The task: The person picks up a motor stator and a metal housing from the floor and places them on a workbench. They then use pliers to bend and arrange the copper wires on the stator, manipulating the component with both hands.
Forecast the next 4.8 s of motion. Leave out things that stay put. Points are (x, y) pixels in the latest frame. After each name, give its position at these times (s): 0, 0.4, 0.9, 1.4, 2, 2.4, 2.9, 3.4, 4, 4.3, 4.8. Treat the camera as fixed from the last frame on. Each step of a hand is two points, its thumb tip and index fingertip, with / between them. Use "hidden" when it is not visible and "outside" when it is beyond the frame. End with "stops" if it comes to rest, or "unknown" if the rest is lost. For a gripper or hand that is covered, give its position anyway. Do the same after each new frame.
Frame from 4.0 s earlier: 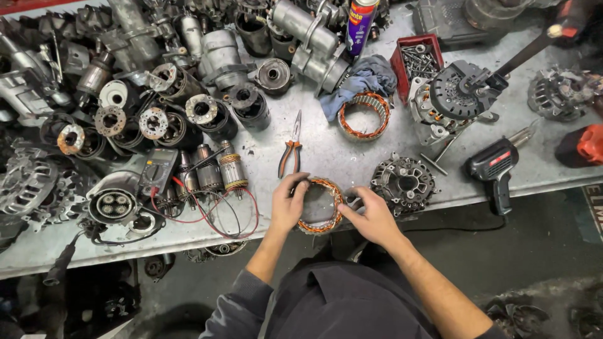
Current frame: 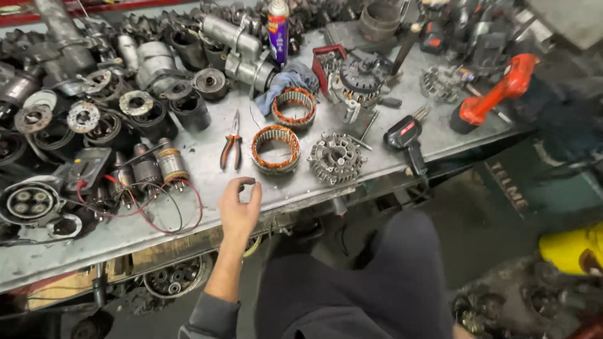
copper-wound stator ring: (275, 150) (277, 155) (279, 177) (281, 184) (288, 182) (287, 184) stops
left hand: (257, 185)/(251, 180) (291, 173)/(277, 157) (293, 200)/(277, 196) (281, 216)/(275, 205) (297, 154)/(286, 146) (289, 143)/(286, 140) (287, 142)/(284, 134) (286, 138)/(285, 133) (274, 150)/(265, 144) (277, 156)/(273, 154) (277, 159)/(274, 157)
right hand: (501, 331)/(505, 317) (486, 280)/(492, 268) (383, 217)/(385, 192) (298, 178)/(296, 165) (305, 168)/(296, 158) (293, 165)/(287, 158) (287, 161)/(286, 157) (288, 160)/(284, 154) (284, 166)/(284, 157) stops

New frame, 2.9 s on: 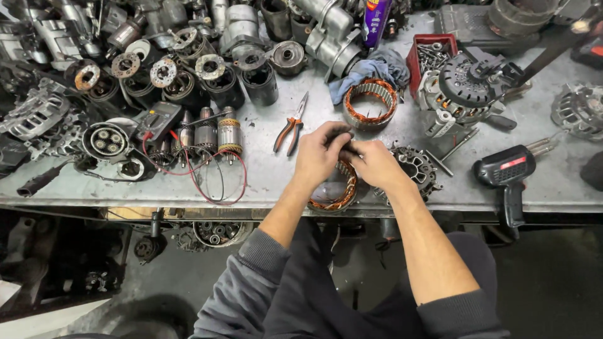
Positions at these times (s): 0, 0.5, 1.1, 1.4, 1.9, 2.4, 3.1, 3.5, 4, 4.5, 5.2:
left hand: (347, 138)/(347, 128) (347, 134)/(348, 127) (330, 142)/(323, 133) (333, 149)/(329, 146) (332, 152)/(329, 149) (331, 154)/(329, 141) (330, 154)/(331, 140) (329, 152)/(330, 139) (331, 152)/(330, 145) (333, 159)/(328, 140) (347, 207)/(345, 187)
right hand: (342, 157)/(343, 153) (344, 157)/(341, 149) (338, 162)/(340, 152) (338, 161)/(342, 154) (339, 162)/(344, 149) (342, 164)/(344, 153) (342, 162)/(344, 151) (340, 161)/(343, 150) (339, 160)/(342, 153) (351, 175)/(352, 164) (365, 176)/(363, 165)

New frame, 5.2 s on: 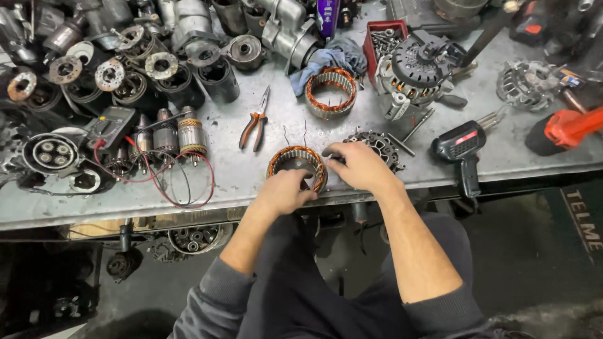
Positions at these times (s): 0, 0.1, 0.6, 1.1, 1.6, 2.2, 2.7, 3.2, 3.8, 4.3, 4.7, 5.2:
left hand: (313, 196)/(310, 177) (313, 195)/(310, 175) (316, 188)/(309, 177) (316, 173)/(319, 167) (304, 169)/(304, 160) (321, 188)/(312, 169) (320, 197)/(314, 173) (324, 196)/(315, 172) (310, 184)/(311, 167) (326, 184)/(317, 165) (326, 193)/(317, 177) (322, 193)/(321, 172)
right hand: (327, 163)/(324, 153) (331, 164)/(329, 152) (331, 166)/(328, 151) (323, 173)/(323, 159) (315, 172)/(320, 161) (324, 138)/(328, 139) (317, 143)/(322, 135) (332, 154)/(327, 146) (329, 172)/(320, 151) (333, 168)/(327, 149) (341, 166)/(331, 150) (334, 177)/(328, 164)

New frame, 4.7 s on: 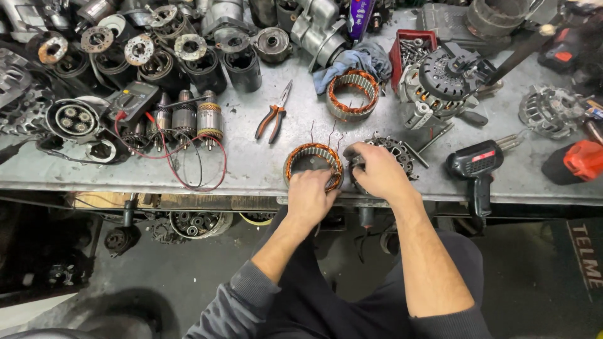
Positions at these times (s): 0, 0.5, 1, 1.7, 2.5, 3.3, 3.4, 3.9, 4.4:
left hand: (338, 194)/(330, 177) (334, 194)/(335, 173) (333, 192)/(335, 174) (337, 190)/(335, 168) (322, 195)/(327, 179) (314, 195)/(328, 168) stops
right hand: (357, 169)/(349, 151) (348, 179)/(344, 165) (336, 186)/(335, 172) (349, 177)/(348, 165) (352, 181)/(345, 164) stops

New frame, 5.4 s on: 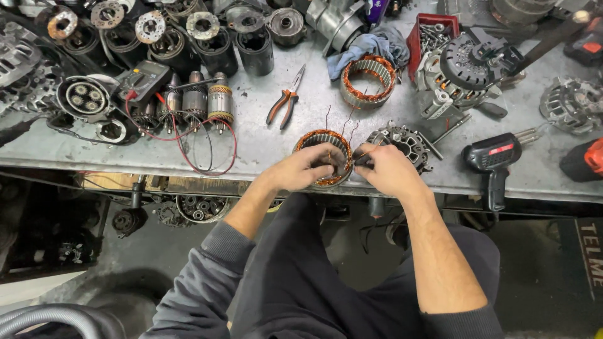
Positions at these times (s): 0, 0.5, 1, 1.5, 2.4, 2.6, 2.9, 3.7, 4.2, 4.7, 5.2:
left hand: (331, 171)/(342, 163) (339, 177)/(346, 155) (328, 166)/(331, 162) (327, 165)/(324, 160) (316, 163)/(318, 159) (316, 164)/(318, 163) (311, 160)/(317, 166) (323, 164)/(311, 143) (317, 178)/(316, 160) (311, 162)/(317, 165) (297, 150)/(308, 146)
right hand: (357, 171)/(356, 156) (355, 170)/(357, 156) (350, 177)/(356, 159) (327, 192)/(360, 161) (321, 199)/(333, 174) (321, 193)/(335, 180) (323, 191)/(338, 181) (323, 190)/(338, 179) (321, 191)/(337, 178) (322, 190)/(337, 180) (317, 193)/(335, 177)

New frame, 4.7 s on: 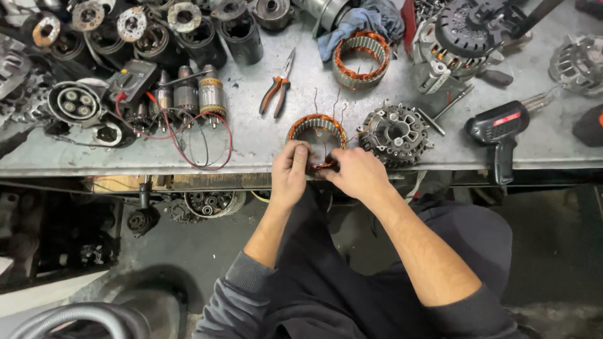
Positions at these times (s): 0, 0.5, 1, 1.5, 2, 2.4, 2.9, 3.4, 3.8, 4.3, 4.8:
left hand: (307, 147)/(314, 150) (291, 136)/(303, 131) (311, 165)/(311, 156) (305, 148)/(312, 136) (307, 140)/(313, 137) (318, 156)/(320, 141) (308, 176)/(314, 159) (310, 174)/(313, 165) (314, 175)/(317, 160) (314, 174)/(317, 164) (317, 166)/(321, 161)

